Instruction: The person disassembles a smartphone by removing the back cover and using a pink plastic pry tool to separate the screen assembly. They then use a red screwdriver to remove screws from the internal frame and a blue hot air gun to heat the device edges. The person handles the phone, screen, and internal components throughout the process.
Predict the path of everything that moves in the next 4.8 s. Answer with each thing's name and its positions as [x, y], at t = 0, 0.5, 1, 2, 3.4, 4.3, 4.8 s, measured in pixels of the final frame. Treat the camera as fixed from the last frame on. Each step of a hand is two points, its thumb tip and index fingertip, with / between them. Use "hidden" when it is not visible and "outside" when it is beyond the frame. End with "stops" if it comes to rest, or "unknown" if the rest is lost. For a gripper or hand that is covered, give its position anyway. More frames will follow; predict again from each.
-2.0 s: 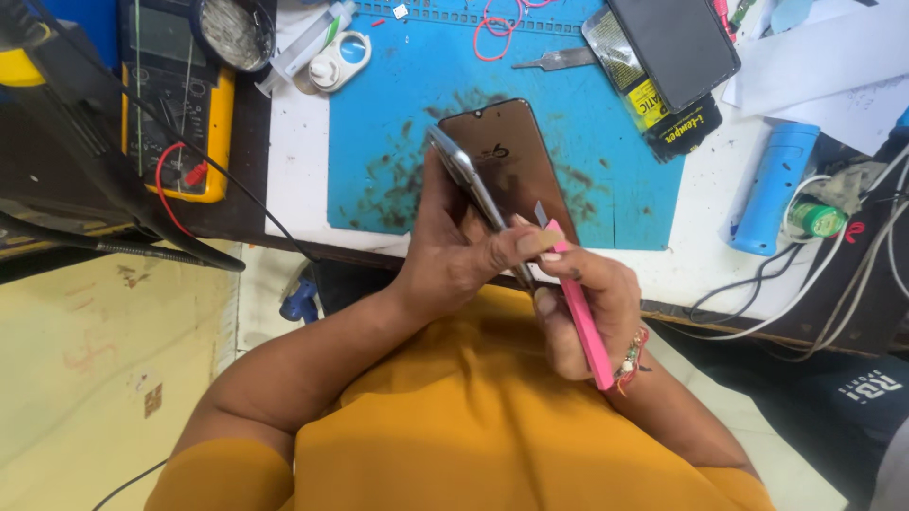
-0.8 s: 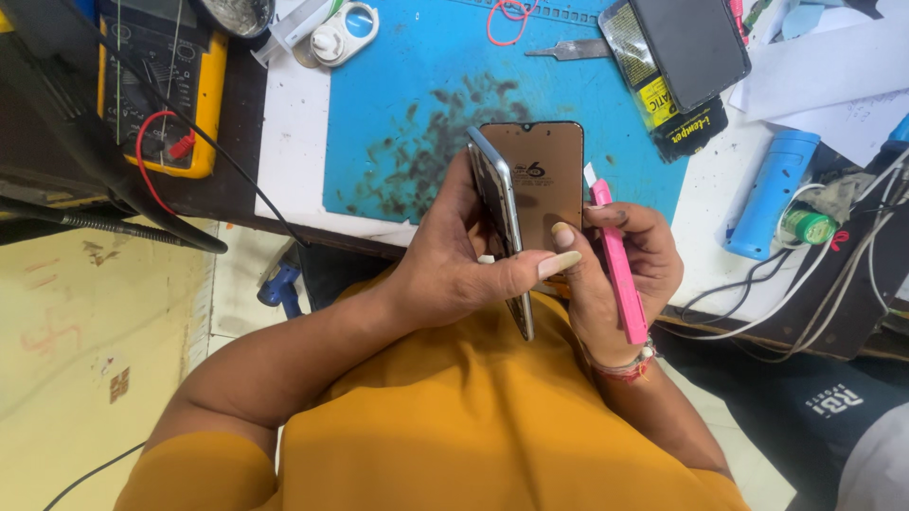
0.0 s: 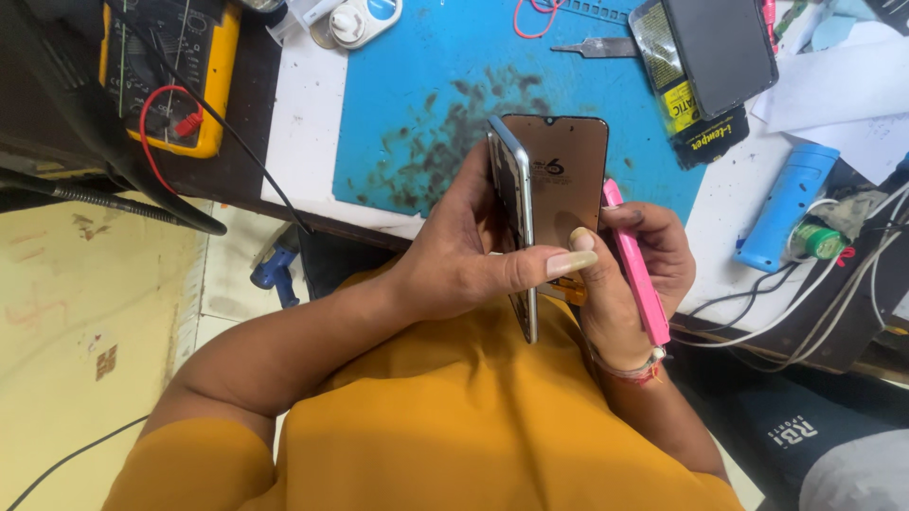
opened smartphone body: [517, 224] [509, 207] [505, 207] [512, 208] [521, 192] [543, 151] [530, 154]
phone screen panel: [557, 202] [551, 187] [549, 188] [560, 194] [564, 172] hidden hidden
pink utility knife: [635, 261] [619, 204] [610, 191] [588, 207] [645, 230] [907, 169] [824, 133]
left hand: [557, 264]/[546, 141] [535, 221]/[545, 124] [525, 220]/[554, 126] [530, 244]/[547, 127] [545, 189]/[534, 123] [508, 233]/[504, 164] [540, 211]/[552, 106]
right hand: [583, 236]/[608, 226] [580, 224]/[606, 200] [587, 228]/[603, 205] [594, 232]/[610, 207] [610, 226]/[618, 205] [751, 160]/[717, 158] [779, 119]/[791, 115]

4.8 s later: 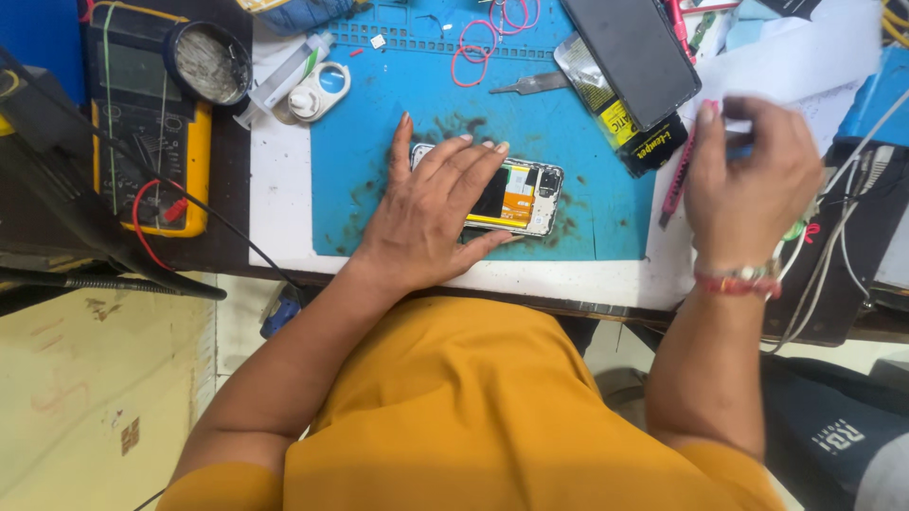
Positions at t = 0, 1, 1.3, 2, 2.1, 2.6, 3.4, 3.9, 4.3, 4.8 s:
red screwdriver: [677, 26] [734, 64] [654, 201] [725, 193] [701, 168] [625, 172] [588, 157] [601, 156] [596, 154] [603, 150]
left hand: [508, 239]/[499, 146] [504, 234]/[493, 141] [507, 231]/[497, 140] [513, 240]/[503, 144] [512, 240]/[505, 144] [510, 240]/[502, 143] [509, 238]/[502, 142] [512, 240]/[502, 142] [533, 227]/[527, 196] [530, 222]/[523, 193]
right hand: [714, 125]/[725, 120] [787, 64]/[771, 56] [706, 107]/[728, 107] [722, 204]/[750, 192] [697, 175]/[740, 155] [622, 182]/[676, 159] [602, 156]/[618, 125] [619, 160]/[632, 129] [623, 155]/[634, 119] [616, 153]/[663, 115]

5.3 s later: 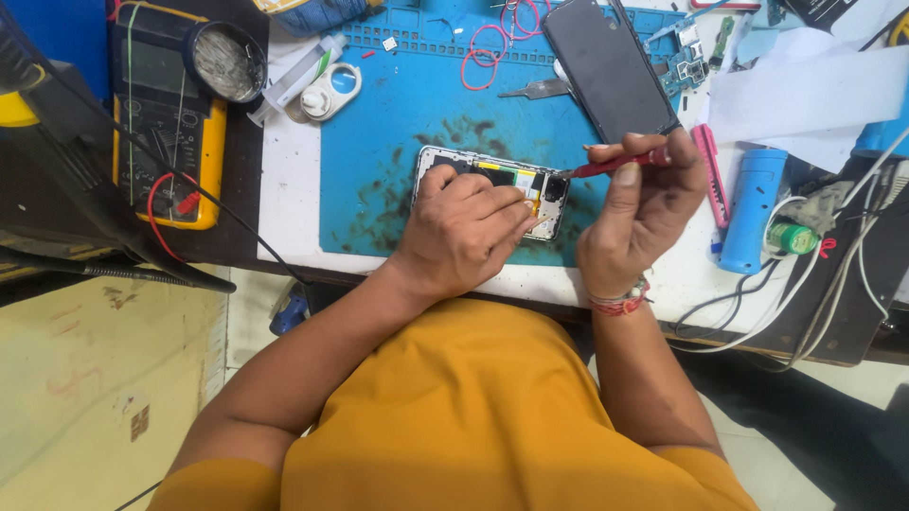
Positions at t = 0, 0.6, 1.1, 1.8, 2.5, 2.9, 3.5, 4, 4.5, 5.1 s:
red screwdriver: [621, 162] [607, 167] [573, 160] [584, 160] [581, 158] [601, 167] [618, 195] [605, 201] [585, 205] [582, 190]
left hand: [528, 223]/[526, 210] [528, 223]/[523, 206] [523, 224]/[518, 212] [487, 178]/[484, 131] [521, 236]/[522, 219] [524, 233]/[522, 208] [523, 227]/[517, 220] [521, 228]/[515, 223] [526, 228]/[518, 225] [474, 168]/[469, 123]
right hand: [634, 167]/[678, 140] [610, 174]/[656, 149] [571, 165]/[590, 135] [595, 175]/[605, 145] [602, 164]/[611, 132] [610, 172]/[660, 137] [617, 202]/[669, 177] [604, 207]/[652, 194] [588, 208]/[611, 187] [600, 199]/[611, 174]

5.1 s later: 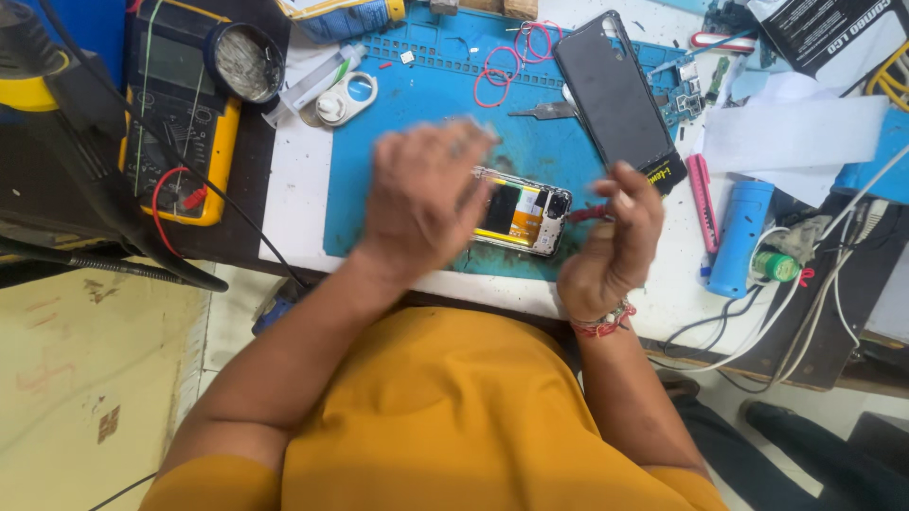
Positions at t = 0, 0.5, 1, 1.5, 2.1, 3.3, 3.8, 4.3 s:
red screwdriver: [594, 212] [592, 211] [625, 219] [611, 209] [578, 201] [583, 197] [631, 224] [598, 244]
left hand: [488, 182]/[487, 139] [535, 244]/[531, 226] [539, 250]/[537, 220] [531, 240]/[525, 231] [483, 182]/[490, 168] [525, 237]/[525, 220] [529, 236]/[529, 224] [529, 237]/[525, 228]
right hand: [610, 221]/[624, 198] [605, 217]/[628, 195] [637, 225]/[688, 204] [618, 217]/[663, 198] [578, 206]/[596, 188] [597, 209]/[622, 180] [643, 239]/[689, 223] [590, 242]/[620, 243]

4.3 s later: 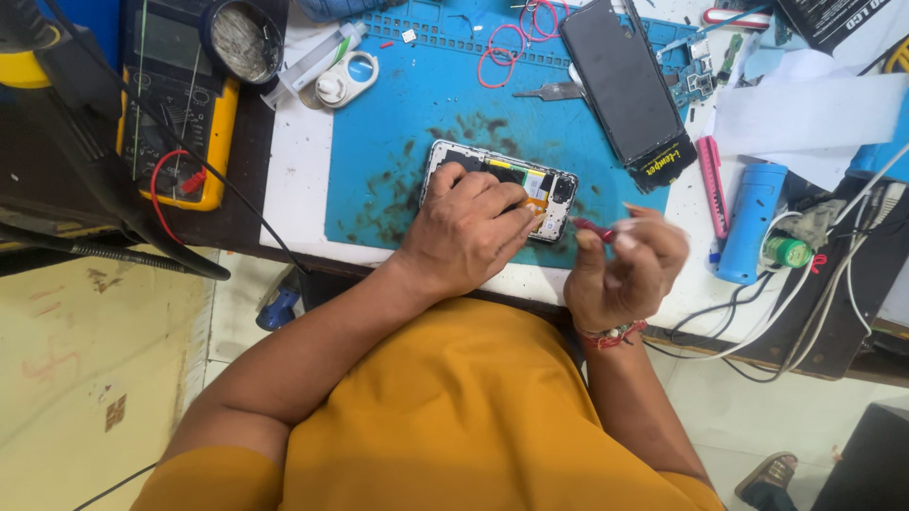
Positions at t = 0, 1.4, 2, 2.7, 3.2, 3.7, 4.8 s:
red screwdriver: [599, 231] [598, 217] [620, 220] [585, 216] [591, 213] [589, 218] [572, 226]
left hand: [530, 226]/[525, 217] [542, 251]/[538, 217] [539, 232]/[536, 221] [490, 178]/[498, 174] [524, 210]/[523, 181] [531, 232]/[534, 216] [532, 218]/[530, 207]
right hand: [592, 230]/[621, 229] [616, 218]/[635, 193] [633, 231]/[681, 210] [600, 220]/[614, 201] [610, 220]/[622, 201] [609, 225]/[630, 201] [568, 235]/[580, 231]

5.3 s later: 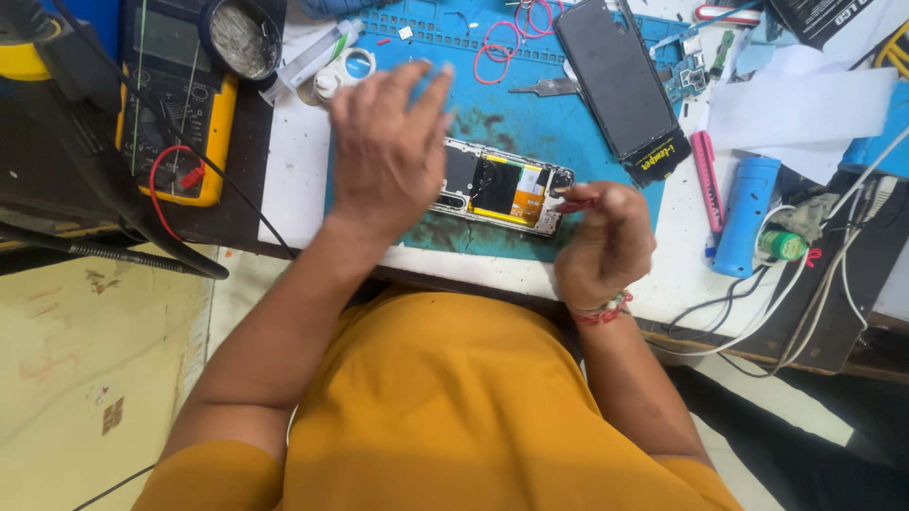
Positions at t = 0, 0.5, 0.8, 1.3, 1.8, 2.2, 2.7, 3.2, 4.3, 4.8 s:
red screwdriver: [575, 206] [580, 203] [583, 201] [615, 209] [610, 224] [587, 228] [589, 223] [588, 220] [580, 229] [569, 230]
left hand: [443, 121]/[446, 82] [519, 234]/[534, 207] [519, 234]/[534, 209] [528, 232]/[538, 202] [531, 215]/[533, 204] [531, 213]/[529, 202] [482, 164]/[481, 130] [539, 244]/[538, 211] [524, 216]/[519, 207] [524, 215]/[518, 208]
right hand: [590, 208]/[604, 188] [599, 211]/[610, 183] [593, 209]/[612, 184] [627, 215]/[680, 192] [624, 233]/[659, 214] [595, 243]/[608, 223] [608, 232]/[619, 218] [604, 229]/[627, 207] [596, 244]/[627, 228] [571, 234]/[591, 226]

